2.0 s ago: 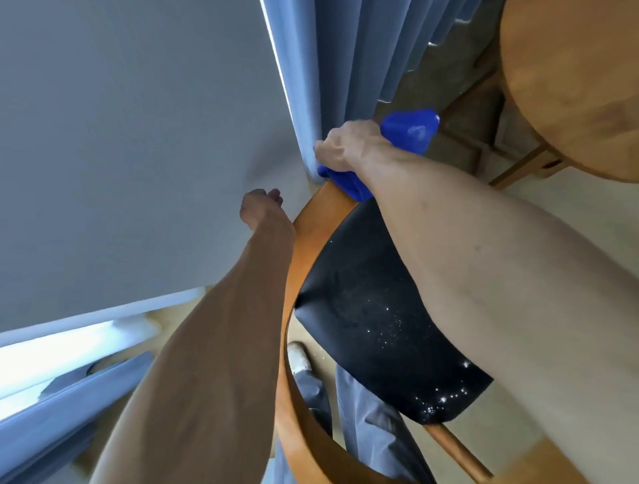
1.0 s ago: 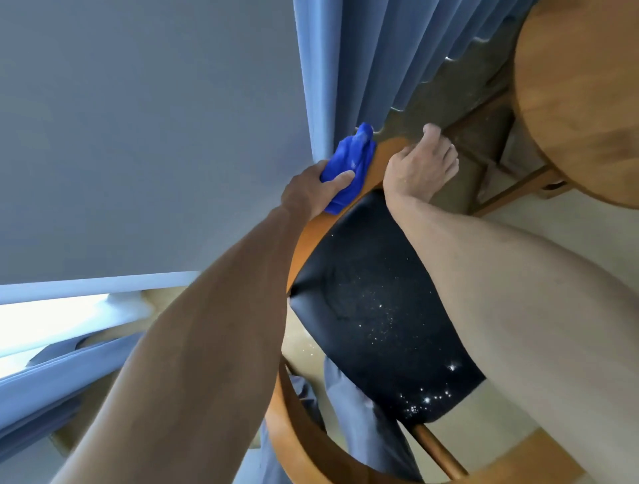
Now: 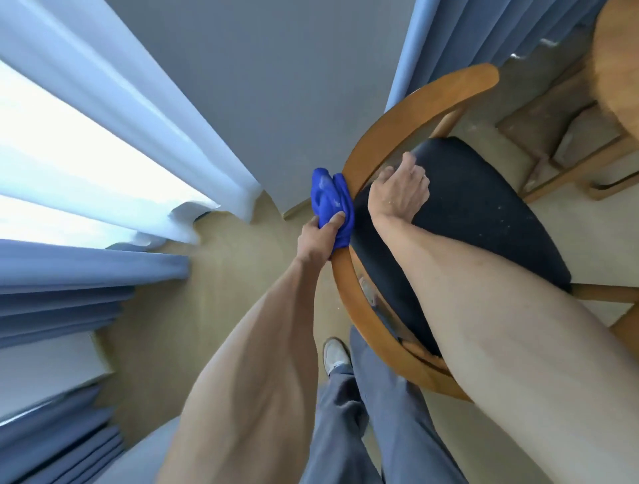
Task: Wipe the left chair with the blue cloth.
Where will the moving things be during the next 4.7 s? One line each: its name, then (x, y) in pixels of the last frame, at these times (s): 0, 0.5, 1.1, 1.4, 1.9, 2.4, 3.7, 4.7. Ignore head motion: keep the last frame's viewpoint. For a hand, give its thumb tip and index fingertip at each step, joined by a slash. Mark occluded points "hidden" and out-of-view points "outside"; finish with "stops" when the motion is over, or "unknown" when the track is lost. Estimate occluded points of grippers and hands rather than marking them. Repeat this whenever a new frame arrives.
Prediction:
blue cloth: (332, 205) (330, 267) (392, 371) (488, 412) (560, 419) (580, 420) outside (511, 408)
left hand: (344, 214)/(340, 222) (341, 271)/(347, 283) (425, 379)/(411, 372) (511, 408)/(509, 409) (583, 414)/(556, 418) (494, 396)/(480, 376) (575, 322)/(564, 318) (375, 375)/(391, 383)
right hand: (396, 168)/(408, 156) (400, 221)/(409, 208) (461, 332)/(466, 310) (548, 351)/(547, 325) (615, 420)/(594, 426) (636, 403)/(581, 394) (626, 304)/(629, 311) (483, 396)/(482, 414)

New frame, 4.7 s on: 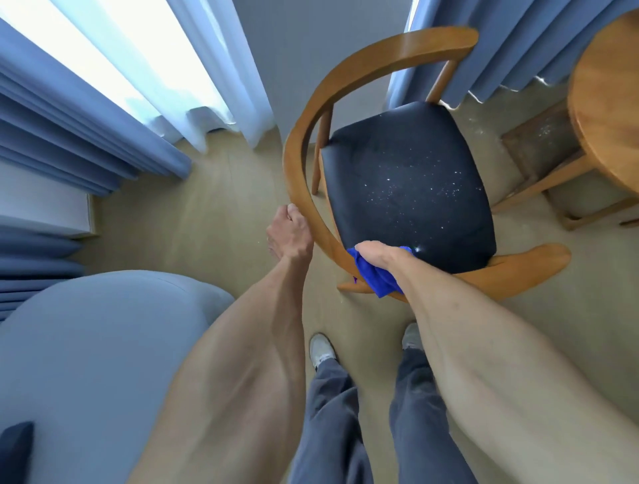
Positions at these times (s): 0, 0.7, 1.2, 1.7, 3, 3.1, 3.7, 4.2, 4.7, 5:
blue cloth: (379, 272) (308, 166) (391, 105) (464, 52) (394, 109) (394, 108) (388, 113) (356, 125) (361, 119) (383, 107)
left hand: (285, 208)/(295, 221) (280, 135)/(288, 140) (306, 85)/(312, 92) (368, 46)/(366, 43) (330, 152)/(326, 156) (330, 152)/(325, 153) (329, 154)/(324, 153) (330, 154)/(322, 153) (345, 158)/(329, 155) (353, 152)/(336, 147)
right hand: (363, 262)/(355, 267) (309, 139)/(302, 139) unknown

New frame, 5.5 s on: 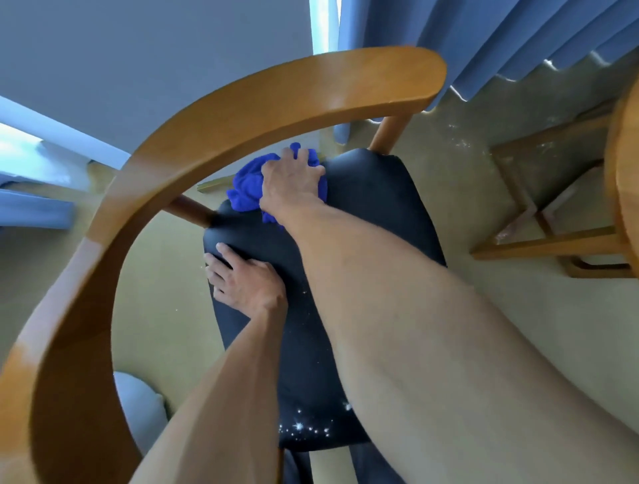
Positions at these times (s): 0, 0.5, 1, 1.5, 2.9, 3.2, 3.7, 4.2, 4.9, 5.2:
blue cloth: (272, 182) (354, 164) (269, 206) (256, 228) (242, 260) (233, 285) (348, 264) (448, 294) (423, 295) (267, 300)
left hand: (244, 259)/(217, 247) (238, 265)/(214, 248) (206, 335)/(212, 323) (218, 318)/(213, 302) (181, 356)/(172, 347) (192, 359)/(181, 345) (290, 312)/(275, 287) (368, 310)/(356, 285) (233, 389)/(215, 371) (210, 393)/(187, 380)
right hand: (270, 194)/(273, 177) (362, 196)/(365, 175) (245, 230)/(262, 206) (256, 262)/(254, 238) (220, 311)/(234, 281) (230, 330)/(225, 300) (366, 309)/(361, 279) (463, 289)/(461, 295) (407, 312)/(423, 306) (255, 347)/(260, 323)

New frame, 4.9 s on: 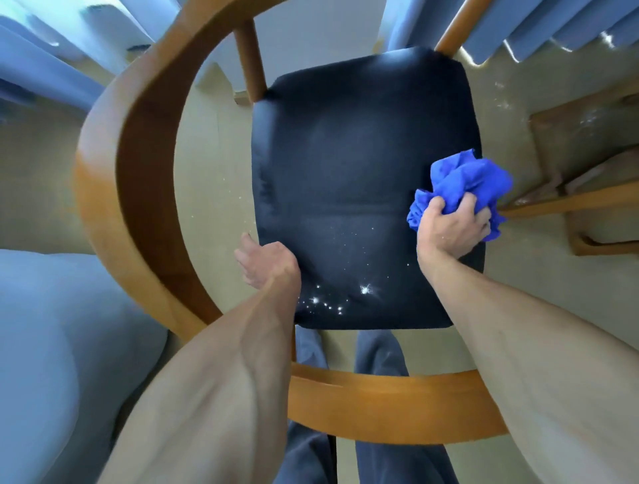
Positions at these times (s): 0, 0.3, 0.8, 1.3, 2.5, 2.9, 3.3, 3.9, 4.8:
blue cloth: (461, 192) (308, 176) (331, 192) (460, 218) (332, 293) (336, 317) (336, 317) (324, 276) (371, 299)
left hand: (262, 251)/(245, 237) (239, 252)/(217, 239) (271, 230)/(256, 215) (372, 267)/(357, 238) (276, 347)/(268, 306) (311, 455)/(286, 424) (303, 408)/(280, 391) (267, 337)/(256, 323) (306, 363)/(296, 358)
right hand: (445, 201)/(458, 203) (294, 209)/(301, 191) (341, 226)/(333, 206) (459, 257)/(461, 237) (387, 315)/(389, 299) outside/(368, 474) (368, 393)/(369, 368) (299, 292)/(310, 262) (372, 311)/(372, 296)

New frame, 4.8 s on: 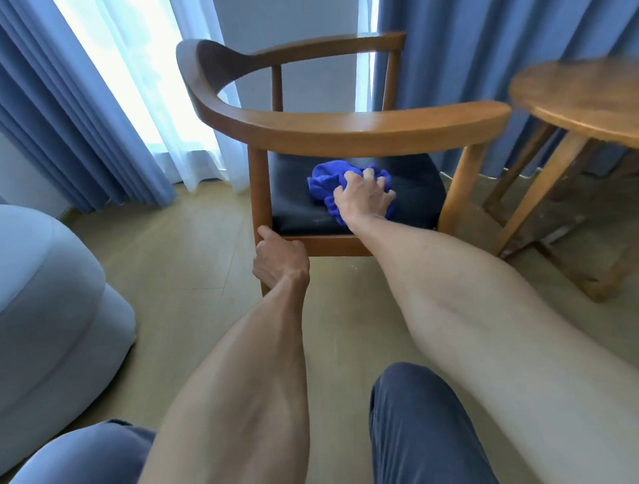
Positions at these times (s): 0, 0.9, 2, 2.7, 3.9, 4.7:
blue cloth: (344, 187) (302, 189) (392, 188) (340, 200) (320, 202) (401, 196)
left hand: (279, 243)/(270, 237) (261, 253)/(248, 243) (286, 260)/(267, 249) (319, 241)/(310, 236) (265, 270)/(255, 261) (301, 259)/(288, 247)
right hand: (344, 187)/(346, 186) (303, 182)/(303, 183) (380, 181)/(391, 181) (339, 214)/(340, 200) (311, 209)/(312, 204) (390, 200)/(408, 191)

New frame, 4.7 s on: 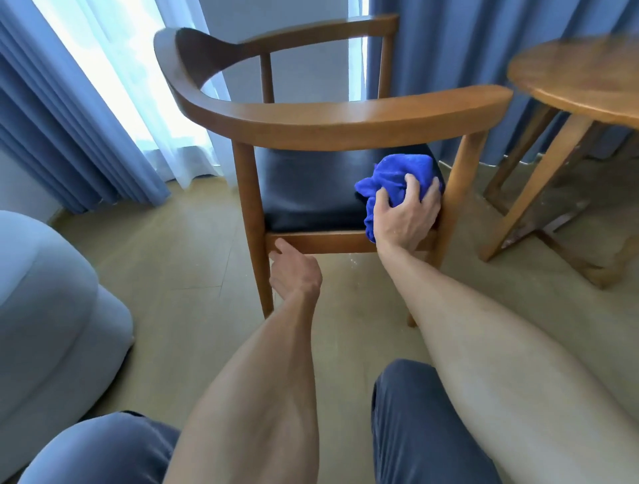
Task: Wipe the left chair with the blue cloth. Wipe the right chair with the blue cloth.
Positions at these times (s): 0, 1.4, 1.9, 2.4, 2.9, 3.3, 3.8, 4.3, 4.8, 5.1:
blue cloth: (399, 188) outside hidden outside outside outside outside outside outside outside
left hand: (297, 257)/(284, 245) outside unknown
right hand: (387, 193)/(406, 183) outside unknown

